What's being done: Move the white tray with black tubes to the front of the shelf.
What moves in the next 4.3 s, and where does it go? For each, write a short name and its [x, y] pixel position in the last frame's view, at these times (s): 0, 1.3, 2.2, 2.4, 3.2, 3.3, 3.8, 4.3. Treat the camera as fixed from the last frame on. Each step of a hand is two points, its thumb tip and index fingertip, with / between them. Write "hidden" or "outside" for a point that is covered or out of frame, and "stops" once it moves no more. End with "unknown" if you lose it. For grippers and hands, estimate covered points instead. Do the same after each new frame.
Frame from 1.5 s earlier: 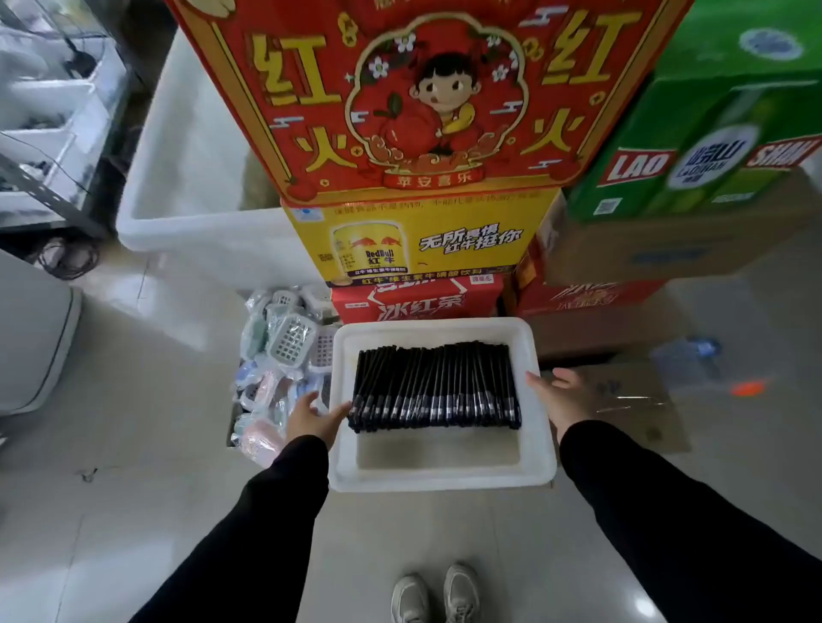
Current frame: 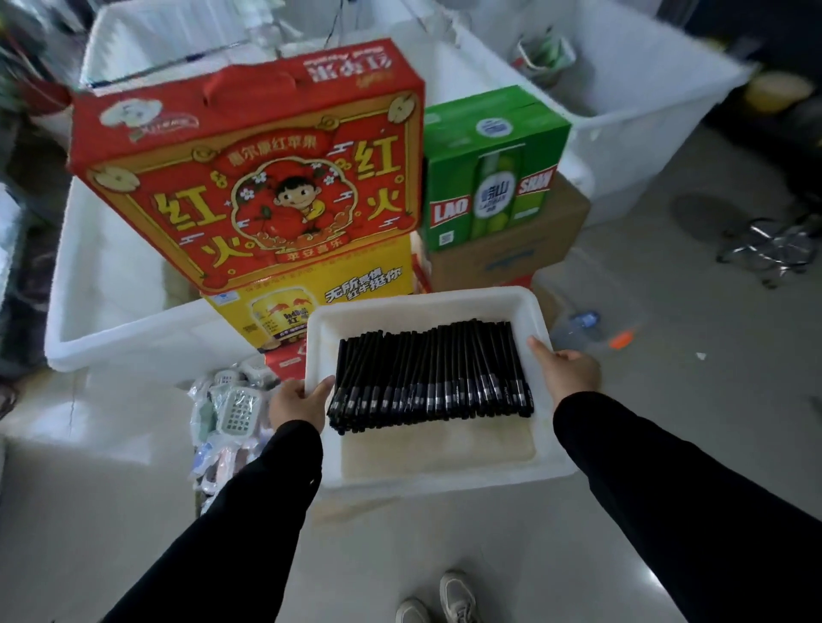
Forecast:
white plastic tray of black pens: [434, 390] [790, 325] outside outside outside outside outside outside
left hand: [328, 376]/[317, 399] [670, 250]/[652, 261] outside outside outside outside outside outside
right hand: [531, 337]/[544, 366] outside outside outside outside outside outside outside

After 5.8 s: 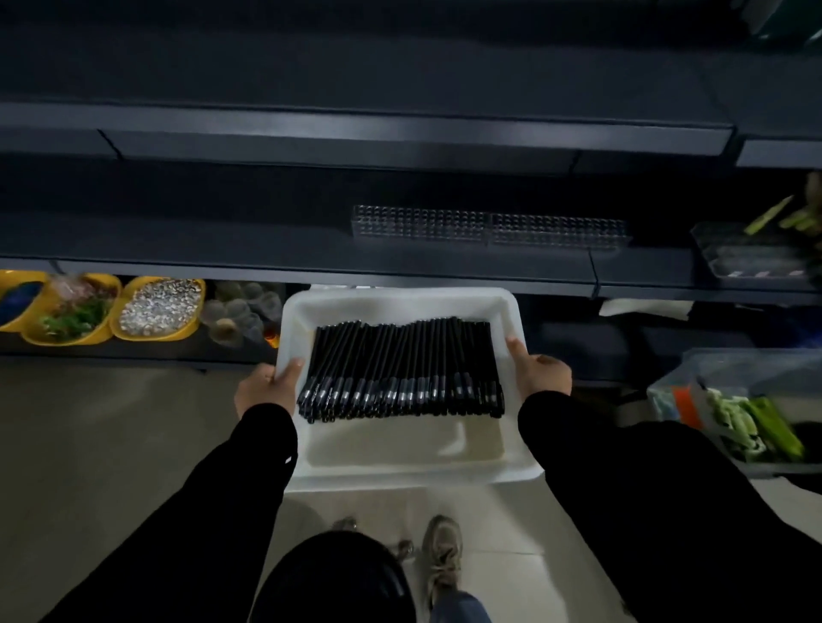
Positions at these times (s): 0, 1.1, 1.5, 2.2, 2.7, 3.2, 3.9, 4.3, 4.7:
left hand: [296, 356]/[288, 382] [343, 370]/[337, 382] [342, 374]/[336, 385] [347, 373]/[342, 382] [349, 383]/[344, 392] [347, 386]/[343, 393] [349, 382]/[349, 387] [353, 357]/[341, 353] [361, 309]/[353, 307]
right hand: [511, 334]/[527, 375] [461, 363]/[465, 385] [461, 368]/[466, 386] [461, 366]/[465, 383] [457, 372]/[462, 390] [455, 381]/[463, 396] [454, 382]/[466, 391] [447, 383]/[454, 370] [427, 395]/[422, 388]

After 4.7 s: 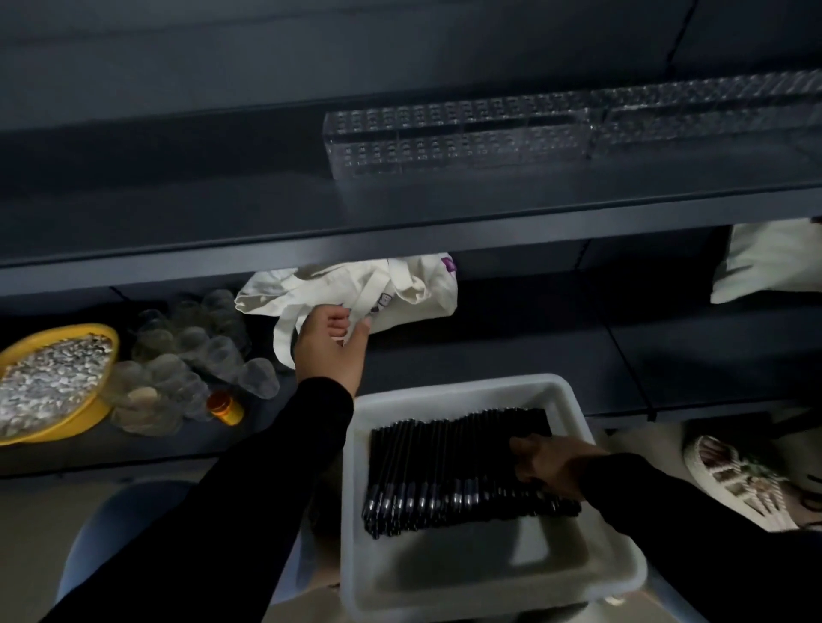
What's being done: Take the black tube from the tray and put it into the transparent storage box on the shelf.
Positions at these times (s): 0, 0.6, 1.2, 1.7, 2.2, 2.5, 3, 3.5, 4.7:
black tube-shaped pen: hidden [479, 241] [347, 22] [331, 91] stops
left hand: [366, 317]/[349, 316] [334, 154]/[294, 134] [357, 163]/[342, 142] [354, 163]/[343, 140] [368, 333]/[358, 302] [385, 468]/[346, 418] [365, 479]/[357, 450] [366, 477]/[359, 454] [355, 156]/[331, 136]
right hand: [515, 474]/[498, 460] [464, 253]/[482, 241] outside [312, 74]/[323, 70] [431, 232]/[445, 211] [472, 450]/[463, 430] [498, 508]/[480, 483] [472, 487]/[472, 476] outside

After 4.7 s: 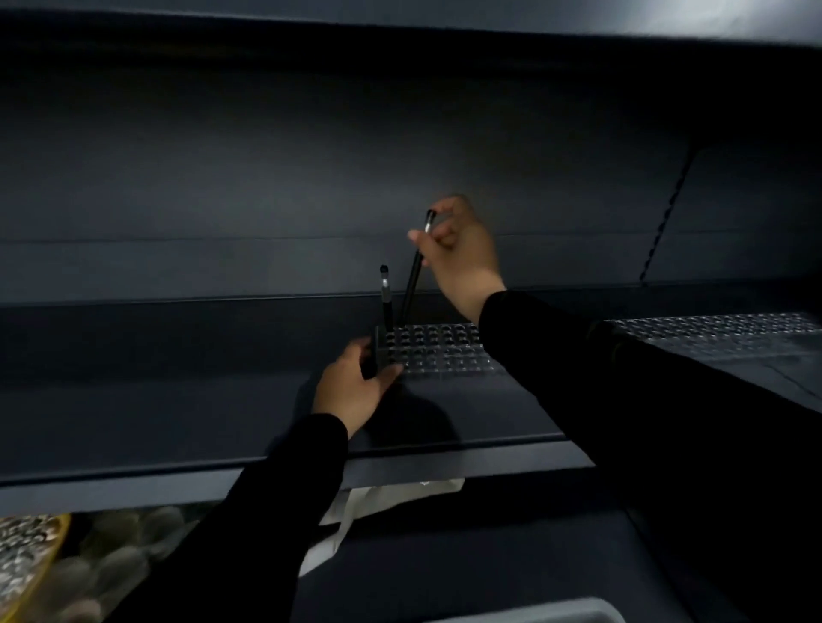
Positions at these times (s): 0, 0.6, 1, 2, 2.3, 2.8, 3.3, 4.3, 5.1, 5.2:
black tube-shaped pen: [416, 267] [401, 285] [408, 310] stops
black tube-shaped pen: hidden hidden hidden hidden hidden [551, 605] [503, 293] [423, 305] stops
left hand: [399, 364]/[374, 340] [394, 364]/[375, 344] [394, 366]/[379, 345] outside outside outside/[380, 610] [398, 370]/[363, 353] [387, 378]/[377, 351] outside outside
right hand: [414, 232]/[431, 212] [391, 255]/[397, 231] [396, 290]/[405, 264] outside outside [519, 571]/[532, 554] [517, 231]/[528, 230] [429, 322]/[441, 293] outside outside

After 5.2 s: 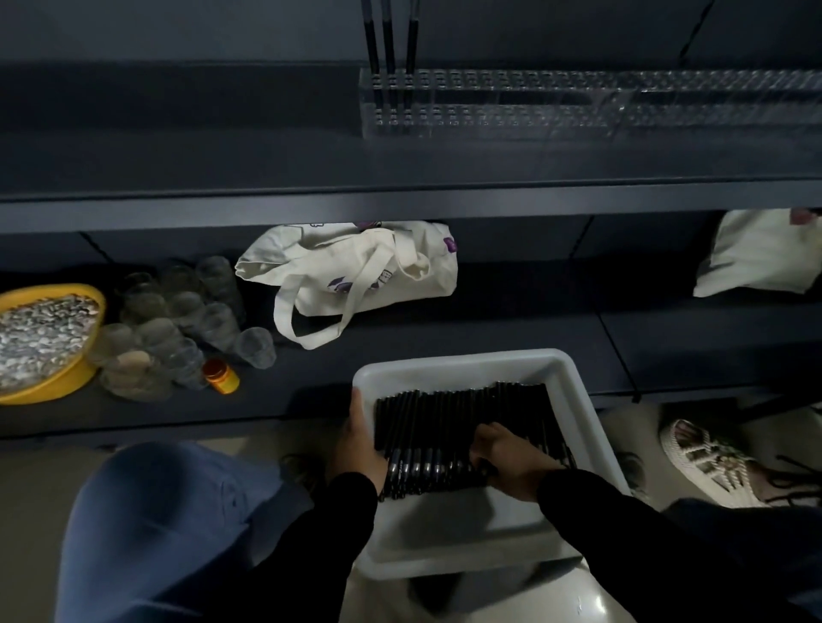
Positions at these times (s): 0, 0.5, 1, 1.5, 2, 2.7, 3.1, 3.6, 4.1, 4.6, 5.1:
black tube-shaped pen: hidden [471, 408] [499, 205] outside outside [427, 15] [427, 32] stops
black tube-shaped pen: hidden hidden hidden hidden hidden hidden hidden hidden hidden [503, 407] [510, 378]
left hand: [369, 452]/[349, 385] [370, 446]/[347, 383] [351, 234]/[343, 205] [391, 122]/[356, 85] [375, 127]/[358, 85] [374, 129]/[357, 88] [369, 155]/[358, 124] [376, 460]/[346, 421] [377, 464]/[355, 432] [376, 466]/[356, 438] [376, 468]/[350, 444]
right hand: [490, 453]/[485, 443] [464, 414]/[464, 405] [514, 178]/[519, 164] outside outside outside [447, 73]/[464, 59] [501, 453]/[480, 426] [494, 458]/[484, 453] [499, 405]/[501, 399] [505, 372]/[503, 371]

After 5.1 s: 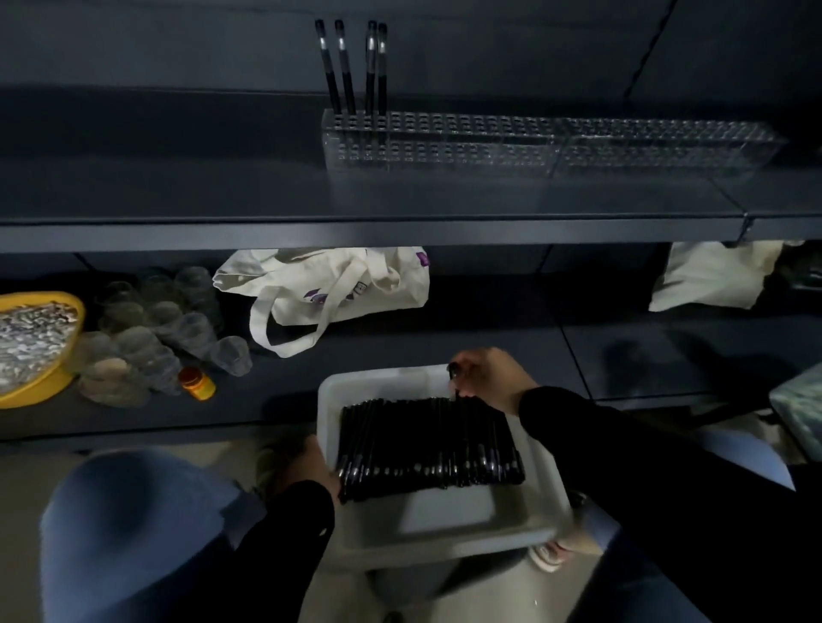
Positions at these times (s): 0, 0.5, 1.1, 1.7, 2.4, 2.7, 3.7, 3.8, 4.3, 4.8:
black tube-shaped pen: [455, 388] [440, 382] [447, 391] [452, 83] [395, 82] [395, 80] hidden hidden hidden hidden
left hand: [338, 470]/[315, 448] [339, 468]/[315, 447] [342, 473]/[319, 456] [347, 169]/[323, 155] [353, 151]/[327, 124] [328, 211]/[319, 177] [334, 456]/[324, 425] stops
right hand: [454, 382]/[452, 382] [434, 371]/[437, 362] [435, 370]/[445, 365] [452, 40]/[483, 30] [385, 76]/[398, 67] [422, 166]/[434, 145] [453, 477]/[438, 464] [453, 481]/[433, 458] [451, 477]/[440, 460] [439, 453]/[440, 446]

